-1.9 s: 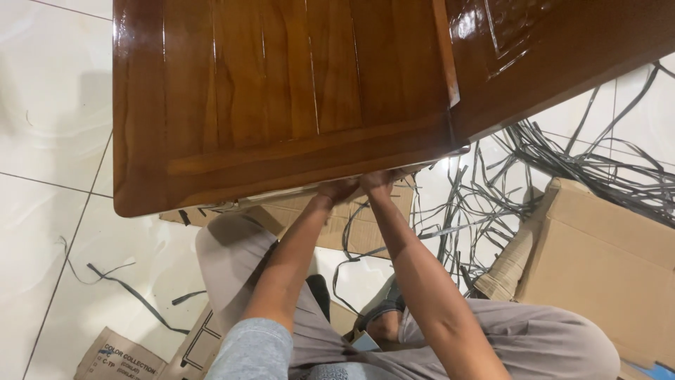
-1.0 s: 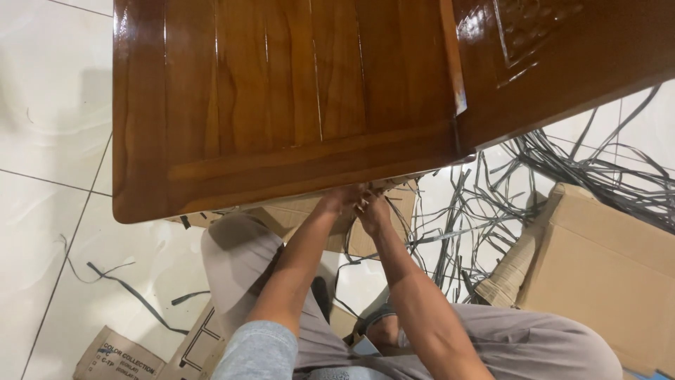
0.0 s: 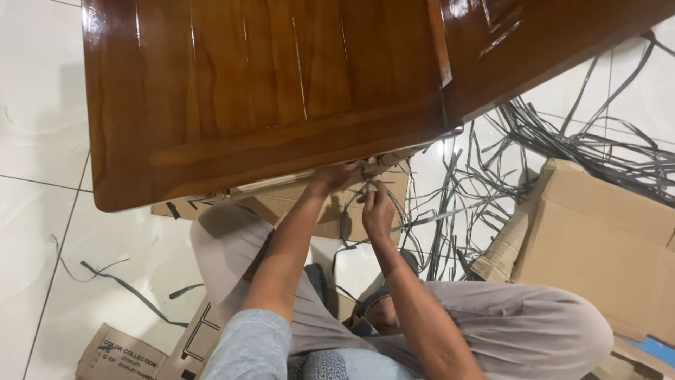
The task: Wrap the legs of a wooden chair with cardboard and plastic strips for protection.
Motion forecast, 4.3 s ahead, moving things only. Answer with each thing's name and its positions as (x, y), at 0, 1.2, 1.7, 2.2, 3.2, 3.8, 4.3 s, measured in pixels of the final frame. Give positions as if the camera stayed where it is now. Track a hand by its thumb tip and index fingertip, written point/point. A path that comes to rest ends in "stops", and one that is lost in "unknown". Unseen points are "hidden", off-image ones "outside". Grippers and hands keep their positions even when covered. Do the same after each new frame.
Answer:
black plastic strip: (368, 177) (371, 164) (368, 163) (371, 165) (365, 168) (358, 165) (368, 165)
left hand: (363, 157)/(372, 149) (364, 162)/(365, 161) (357, 162)/(365, 159) (336, 153)/(351, 147) (368, 158)/(364, 158) stops
right hand: (369, 189)/(370, 183) (369, 166)/(370, 168) (363, 169)/(364, 174) (372, 159)/(371, 166) (368, 176)/(370, 184) (362, 167)/(363, 165) (367, 164)/(368, 163)

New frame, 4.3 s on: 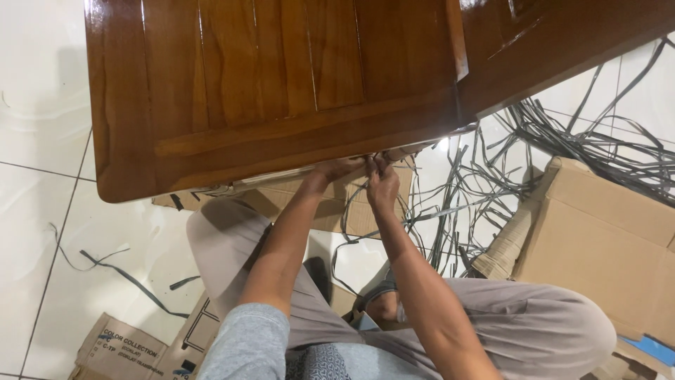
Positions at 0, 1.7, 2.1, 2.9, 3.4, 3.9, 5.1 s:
left hand: (372, 152)/(367, 153) (360, 155)/(360, 157) (369, 152)/(363, 145) (364, 147)/(358, 147) (366, 158)/(364, 143) (372, 206)/(371, 199) (363, 225)/(365, 213)
right hand: (369, 160)/(370, 159) (368, 156)/(368, 155) (366, 154)/(365, 157) (361, 188)/(362, 193) (372, 219)/(372, 221) (389, 225)/(391, 222) (383, 228)/(382, 222)

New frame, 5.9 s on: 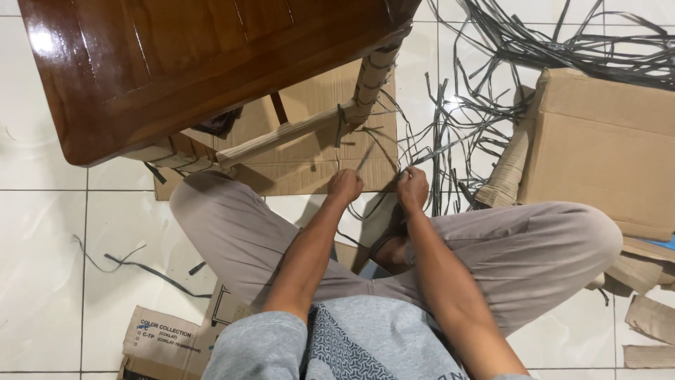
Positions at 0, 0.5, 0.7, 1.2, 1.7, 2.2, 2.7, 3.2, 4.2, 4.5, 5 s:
black plastic strip: (389, 158) (377, 162) (374, 163) (380, 168) (333, 188) (317, 174) (315, 154) (312, 150) (314, 131) (309, 128) (315, 140)
left hand: (358, 180)/(358, 185) (380, 153)/(375, 153) (372, 147)/(366, 146) (372, 174)/(372, 173) (280, 100)/(281, 108) (285, 121)/(286, 127) (291, 132)/(292, 136) (292, 124)/(292, 130) (300, 123)/(295, 135) (292, 121)/(288, 136) (297, 130)/(295, 138)
right hand: (404, 174)/(402, 172) (382, 164)/(381, 171) (382, 162)/(384, 173) (378, 156)/(377, 161) (329, 178)/(330, 181) (308, 153)/(308, 154) (310, 145)/(312, 144) (305, 157)/(305, 162) (302, 110)/(309, 116) (320, 113)/(313, 128) (303, 138)/(310, 131)

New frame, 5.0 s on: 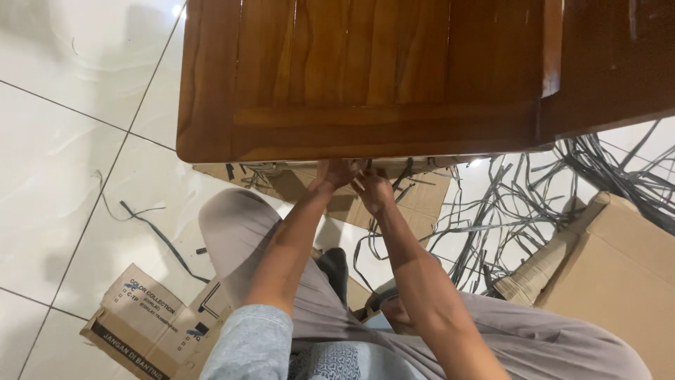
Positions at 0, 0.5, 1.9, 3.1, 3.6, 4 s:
left hand: (362, 158)/(355, 163) (369, 154)/(365, 160) (376, 163)/(375, 160) (374, 158)/(370, 155) (373, 163)/(368, 159) (374, 159)/(373, 153)
right hand: (363, 167)/(369, 160) (363, 181)/(361, 183) (376, 169)/(372, 168) (373, 163)/(371, 167) (379, 160)/(377, 167) (382, 159)/(381, 169)

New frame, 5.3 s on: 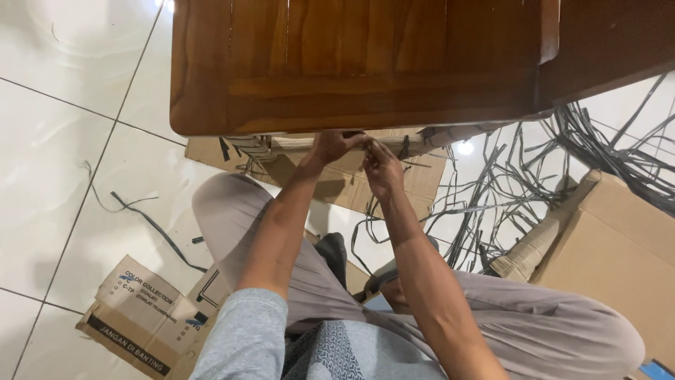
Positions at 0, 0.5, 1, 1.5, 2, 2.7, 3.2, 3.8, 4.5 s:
left hand: (368, 139)/(362, 130) (366, 136)/(357, 135) (371, 145)/(364, 144) (371, 146)/(362, 145) (371, 144)/(366, 141) (369, 142)/(363, 141) (370, 140)/(358, 141) (370, 137)/(362, 136) (370, 133)/(363, 136)
right hand: (374, 143)/(372, 141) (366, 142)/(364, 142) (365, 145)/(363, 145) (367, 145)/(369, 145) (367, 144)/(366, 143) (365, 145)/(365, 144) (367, 148)/(367, 140) (367, 146)/(367, 141) (370, 161)/(371, 163)

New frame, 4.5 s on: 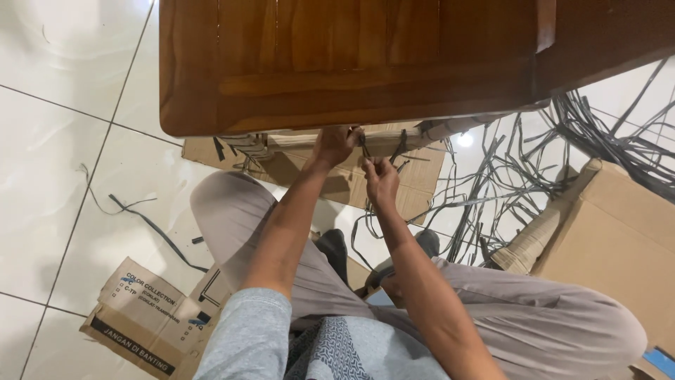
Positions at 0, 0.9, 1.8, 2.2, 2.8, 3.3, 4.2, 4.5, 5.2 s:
black plastic strip: hidden (463, 168) (467, 205) (468, 207) (426, 208) (391, 206) (353, 206) (341, 197) (336, 193)
left hand: (364, 132)/(357, 135) (378, 142)/(379, 125) (415, 222)/(417, 218) (416, 218)/(418, 213) (425, 194)/(418, 195) (391, 194)/(392, 191) (338, 139)/(337, 135) (338, 138)/(334, 140) (335, 130)/(331, 134)
right hand: (365, 160)/(366, 162) (401, 210)/(399, 213) (458, 219)/(461, 210) (461, 207)/(459, 199) (436, 204)/(431, 205) (395, 179)/(395, 180) (350, 185)/(353, 186) (343, 162)/(343, 161) (341, 162)/(339, 158)

